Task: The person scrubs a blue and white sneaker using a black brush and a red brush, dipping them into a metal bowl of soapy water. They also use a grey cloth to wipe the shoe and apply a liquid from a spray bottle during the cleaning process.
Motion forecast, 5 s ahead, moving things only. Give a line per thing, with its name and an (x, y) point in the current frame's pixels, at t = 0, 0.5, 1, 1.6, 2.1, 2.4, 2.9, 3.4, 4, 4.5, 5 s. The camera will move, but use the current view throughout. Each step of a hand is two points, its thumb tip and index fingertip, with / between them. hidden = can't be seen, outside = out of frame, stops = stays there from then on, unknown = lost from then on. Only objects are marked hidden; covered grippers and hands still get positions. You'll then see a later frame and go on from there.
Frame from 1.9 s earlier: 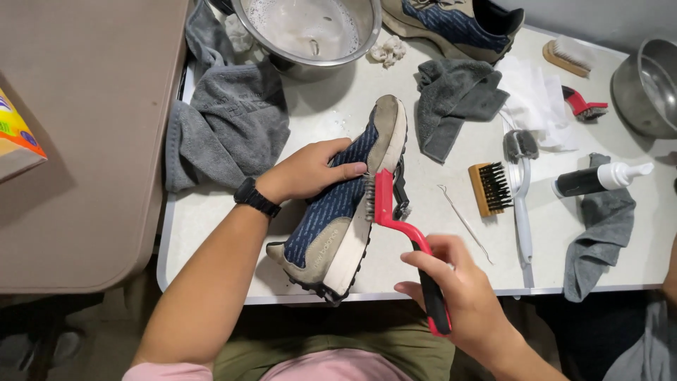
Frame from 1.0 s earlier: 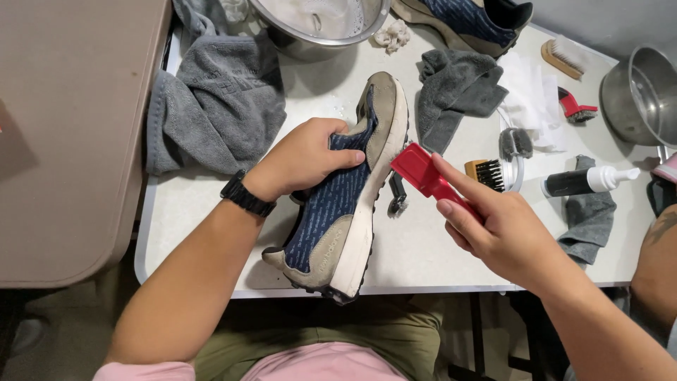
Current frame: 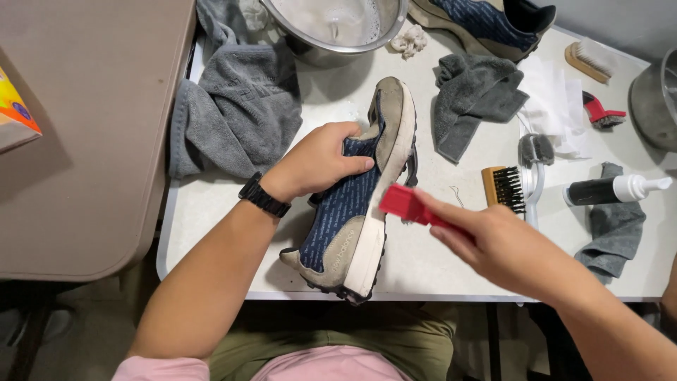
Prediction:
blue and grey sneaker with white sole: (353, 197) (351, 196) (384, 217) (384, 218) (381, 217) (380, 215) (378, 215) (380, 214) (370, 214) stops
red brush with black grip: (440, 219) (430, 227) (496, 224) (491, 223) (490, 226) (507, 193) (507, 187) (501, 207) (498, 198) (489, 211) (447, 253)
left hand: (371, 161)/(361, 153) (372, 162)/(368, 141) (419, 191)/(405, 175) (417, 191)/(415, 167) (417, 189)/(415, 164) (417, 192)/(409, 168) (413, 194)/(415, 162) (412, 194)/(409, 166) (397, 198)/(410, 150) (398, 198)/(407, 150) (402, 196)/(405, 150)
right hand: (439, 226)/(418, 181) (426, 238)/(412, 189) (483, 228)/(475, 193) (480, 230)/(468, 199) (486, 228)/(467, 202) (501, 201)/(483, 177) (505, 191)/(480, 168) (500, 200)/(473, 176) (498, 196)/(466, 174) (486, 210)/(471, 172) (448, 248)/(447, 205)

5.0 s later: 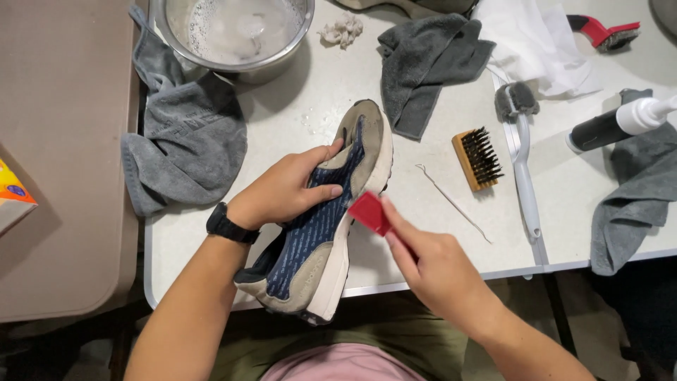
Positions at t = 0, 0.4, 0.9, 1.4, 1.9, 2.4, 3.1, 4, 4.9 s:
blue and grey sneaker with white sole: (318, 217) (317, 216) (314, 213) (315, 217) (321, 217) (324, 212) (321, 184) (324, 144) (327, 146)
red brush with black grip: (398, 239) (406, 228) (390, 254) (385, 274) (397, 262) (389, 292) (364, 280) (370, 222) (337, 262)
left hand: (342, 190)/(343, 143) (344, 186)/(334, 168) (343, 187)/(332, 166) (347, 191)/(334, 168) (346, 197)/(346, 145) (346, 194)/(346, 143) (297, 254)/(263, 211) (279, 175)/(257, 173) (279, 182)/(259, 176)
right hand: (398, 235)/(391, 190) (396, 234)/(387, 197) (383, 249)/(360, 224) (378, 264)/(353, 240) (382, 273)/(360, 243) (373, 312)/(351, 268) (353, 284)/(335, 248) (349, 231)/(342, 201) (335, 263)/(325, 217)

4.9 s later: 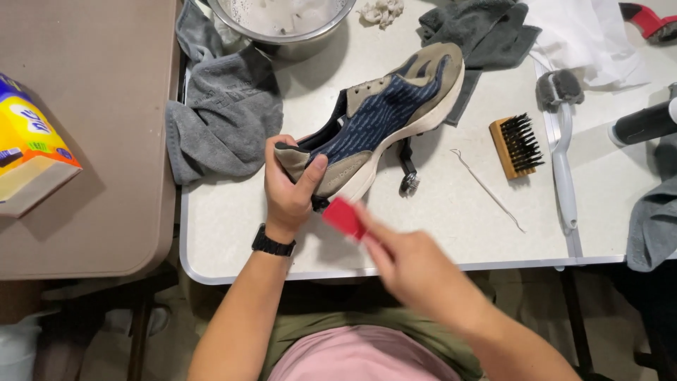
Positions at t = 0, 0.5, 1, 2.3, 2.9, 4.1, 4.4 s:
blue and grey sneaker with white sole: (370, 125) (370, 125) (368, 125) (347, 105) (344, 113) stops
red brush with black grip: (372, 241) (386, 226) (390, 227) (476, 182) (466, 193) stops
black foam bottle with white pump: (651, 123) (651, 123) (651, 123) (651, 123) outside (393, 158) (387, 161)
left hand: (320, 158)/(298, 153) (318, 158)/(297, 153) (308, 150)/(292, 152) (281, 139)/(277, 137) (281, 145)/(277, 144) (281, 135)/(285, 136) (282, 135)/(286, 135)
right hand: (372, 241)/(362, 197) (378, 231)/(367, 192) (381, 232)/(369, 201) (459, 200)/(474, 155) (637, 115)/outside (373, 160)/(376, 121) (365, 164)/(368, 123)

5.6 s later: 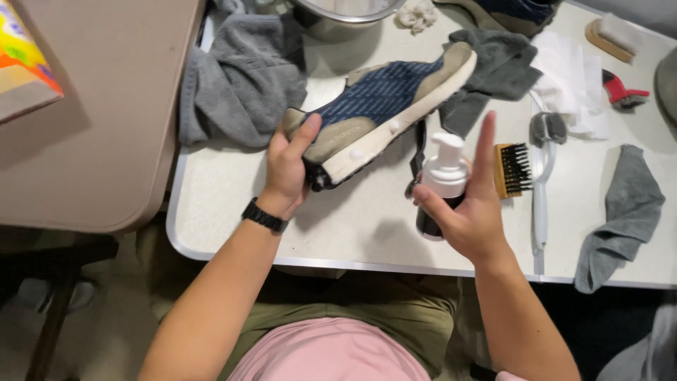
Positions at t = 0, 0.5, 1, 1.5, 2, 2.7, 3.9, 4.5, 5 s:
blue and grey sneaker with white sole: (381, 106) (374, 111) (370, 104) (379, 113) (374, 116) (385, 122) (385, 118) (390, 123) (392, 126)
red brush with black grip: (466, 202) (466, 202) (453, 206) (437, 170) (419, 187) (400, 225) (422, 206) (423, 199) (406, 181)
black foam bottle with white pump: (442, 188) (614, 188) (618, 195) stops
left hand: (314, 117)/(309, 108) (314, 120)/(314, 113) (312, 118)/(305, 104) (317, 130)/(306, 129) (314, 128)/(303, 132) (330, 145)/(312, 143) (336, 150)/(314, 148) stops
right hand: (423, 188)/(494, 117) (600, 174)/outside (442, 215)/(455, 195) (426, 165)/(431, 149) (412, 180)/(413, 166) (399, 218)/(399, 195) (408, 212)/(414, 194) (404, 203)/(405, 190) (386, 170)/(407, 181)

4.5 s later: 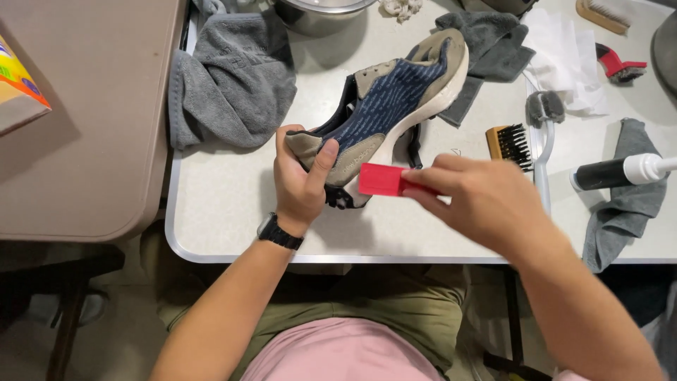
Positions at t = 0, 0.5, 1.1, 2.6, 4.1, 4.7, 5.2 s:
red brush with black grip: (423, 186) (404, 169) (405, 162) (429, 180) (432, 199) (407, 222) (439, 164)
left hand: (330, 143)/(309, 142) (335, 144)/(313, 139) (334, 143)/(314, 142) (317, 132)/(303, 141) (329, 143)/(311, 142) (328, 142)/(310, 140) (317, 133)/(306, 141)
right hand: (404, 191)/(405, 178) (384, 160)/(406, 169) (384, 157)/(414, 164) (419, 173)/(416, 169) (409, 216)/(397, 186) (401, 219)/(395, 199) (423, 167)/(419, 165)

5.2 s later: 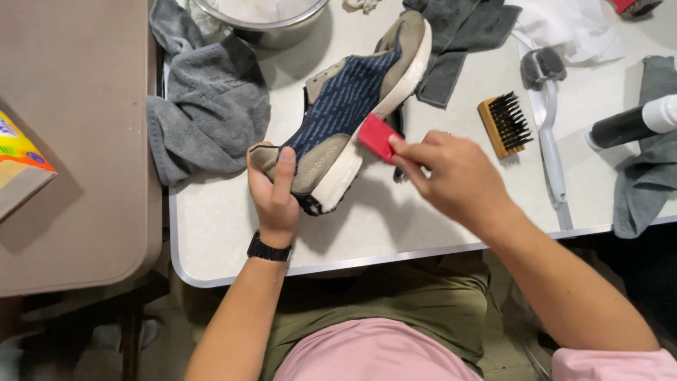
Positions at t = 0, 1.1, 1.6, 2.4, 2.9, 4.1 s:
blue and grey sneaker with white sole: (344, 109) (339, 107) (314, 147) (298, 163) (313, 171) (325, 179)
red brush with black grip: (409, 160) (415, 154) (441, 162) (503, 93) (492, 53) (445, 124)
left hand: (286, 150)/(278, 159) (280, 152)/(277, 154) (248, 181)/(239, 175) (232, 212)/(231, 204) (254, 221)/(242, 216) (272, 222)/(252, 221)
right hand: (400, 164)/(396, 161) (403, 149)/(400, 132) (452, 183)/(442, 149) (510, 97)/(484, 71) outside (478, 59)/(465, 108)

